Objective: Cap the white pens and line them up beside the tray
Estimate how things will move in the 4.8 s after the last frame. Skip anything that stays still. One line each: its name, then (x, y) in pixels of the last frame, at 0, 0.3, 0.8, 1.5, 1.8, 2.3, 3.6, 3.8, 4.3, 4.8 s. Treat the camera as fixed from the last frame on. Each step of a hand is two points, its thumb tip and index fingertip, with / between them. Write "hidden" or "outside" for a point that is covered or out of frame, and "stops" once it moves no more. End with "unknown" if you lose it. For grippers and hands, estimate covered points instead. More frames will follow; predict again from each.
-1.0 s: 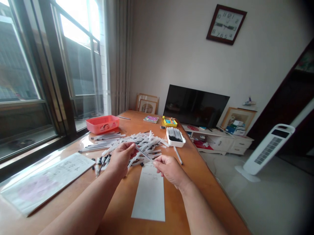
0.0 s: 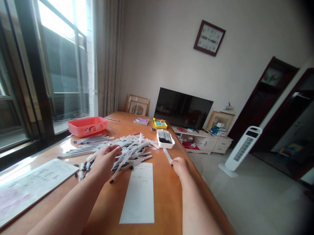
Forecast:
left hand: (124, 147)/(121, 147) (124, 147)/(121, 147) (122, 146)/(120, 146) (118, 145)/(115, 145) (116, 144)/(113, 145) (120, 155)/(118, 155) (125, 167)/(129, 168) (128, 163)/(131, 165) (137, 163)/(137, 165) (136, 164)/(137, 167)
right hand: (173, 162)/(172, 165) (174, 163)/(172, 164) (168, 162)/(170, 165) (167, 161)/(169, 164) (166, 157)/(167, 159) (156, 160)/(156, 164) (157, 161)/(156, 162) (157, 160)/(156, 163) (158, 158)/(157, 161) (158, 157)/(158, 161)

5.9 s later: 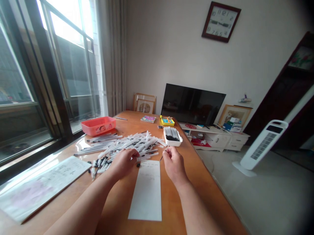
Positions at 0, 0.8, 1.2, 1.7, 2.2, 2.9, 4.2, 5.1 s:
white pen barrel: hidden hidden hidden (133, 146) (141, 151) (154, 182) (151, 168) (148, 162)
left hand: (134, 158)/(138, 158) (135, 162)/(138, 162) (135, 161)/(135, 162) (137, 150)/(138, 149) (136, 146)/(136, 147) (154, 182)/(152, 182) (150, 170)/(151, 170) (147, 165)/(148, 163)
right hand: (166, 152)/(165, 155) (167, 152)/(167, 156) (166, 152)/(166, 155) (168, 151)/(168, 154) (170, 149)/(169, 153) (174, 147)/(173, 150) (170, 148)/(170, 151) (169, 148)/(169, 149)

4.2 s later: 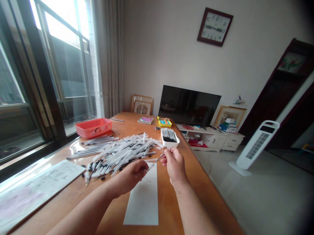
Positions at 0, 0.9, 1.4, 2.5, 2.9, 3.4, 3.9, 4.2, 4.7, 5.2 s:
thin pen refill: (159, 158) (157, 156) (152, 158) hidden hidden hidden hidden hidden hidden hidden
white pen barrel: (147, 170) (144, 164) (145, 164) (119, 157) (119, 158) (125, 158) (134, 161) (139, 162) (141, 164) (142, 165)
small pen tip: hidden hidden hidden hidden hidden (146, 170) (149, 159) (148, 158) (148, 161) (148, 162)
left hand: (147, 173)/(147, 173) (143, 167)/(144, 166) (143, 167)/(144, 166) (126, 150)/(125, 149) (126, 150)/(124, 151) (129, 152)/(127, 153) (137, 159)/(137, 160) (140, 164)/(140, 164) (140, 166)/(141, 165) (140, 168)/(141, 167)
right hand: (166, 149)/(167, 153) (165, 149)/(166, 151) (158, 154)/(156, 154) (138, 172)/(133, 165) (144, 170)/(138, 169) (149, 171)/(146, 171) (151, 160)/(151, 157) (151, 159)/(152, 157) (150, 161)/(150, 159) (149, 161)/(149, 160)

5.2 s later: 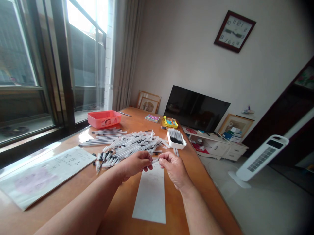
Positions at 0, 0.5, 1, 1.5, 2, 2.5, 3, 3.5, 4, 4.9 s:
white pen barrel: (153, 161) (153, 162) (155, 163) (155, 164) (155, 164) (156, 163) (156, 162) (156, 162) (158, 162) (160, 160)
left hand: (151, 164)/(152, 163) (152, 164)/(152, 164) (154, 166)/(153, 165) (155, 167)/(154, 166) (154, 166)/(154, 165) (155, 166)/(153, 165) (154, 165)/(153, 164) (154, 165)/(153, 162) (156, 166)/(153, 167) (158, 164)/(155, 168)
right hand: (160, 159)/(160, 158) (161, 160)/(160, 159) (160, 157)/(164, 168) (160, 157)/(164, 168) (161, 158)/(164, 169) (161, 158)/(163, 167) (162, 156)/(163, 166) (161, 157)/(163, 167) (163, 155)/(165, 167) (165, 154)/(168, 164)

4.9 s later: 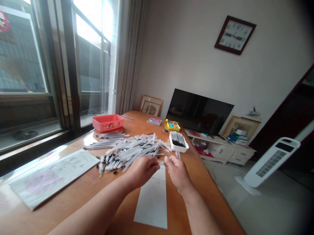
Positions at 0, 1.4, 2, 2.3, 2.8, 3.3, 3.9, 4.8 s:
white pen barrel: (161, 163) (169, 159) (171, 157) (172, 156) (169, 156) (156, 159) (155, 159) (157, 161)
left hand: (160, 167)/(156, 171) (142, 163)/(145, 164) (146, 157)/(147, 157) (151, 158)/(150, 158) (150, 151)/(147, 148) (148, 146)/(147, 145) (148, 147)/(148, 146) (147, 146)/(145, 144)
right hand: (166, 157)/(170, 167) (176, 153)/(173, 160) (179, 152)/(175, 158) (180, 152)/(176, 157) (170, 155)/(169, 159) (155, 166)/(151, 161) (155, 166)/(151, 161) (159, 164)/(158, 170)

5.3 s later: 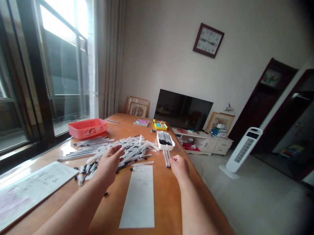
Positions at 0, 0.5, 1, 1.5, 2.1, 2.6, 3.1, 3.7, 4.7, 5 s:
white pen barrel: hidden hidden hidden hidden hidden hidden (129, 168) (146, 169) (151, 167) (148, 166)
left hand: (127, 148)/(124, 147) (124, 147)/(122, 147) (123, 147)/(120, 148) (120, 147)/(118, 147) (118, 160)/(119, 160) (118, 163)/(117, 164) (133, 157)/(131, 161) (137, 163)/(137, 164) (123, 163)/(124, 166) (126, 154)/(125, 153)
right hand: (171, 160)/(171, 164) (173, 161)/(171, 164) (173, 165)/(171, 166) (173, 164)/(171, 166) (169, 158)/(167, 160) (166, 157)/(165, 161) (152, 161)/(151, 165) (150, 157)/(150, 164) (155, 155)/(156, 162) (155, 156)/(156, 161)

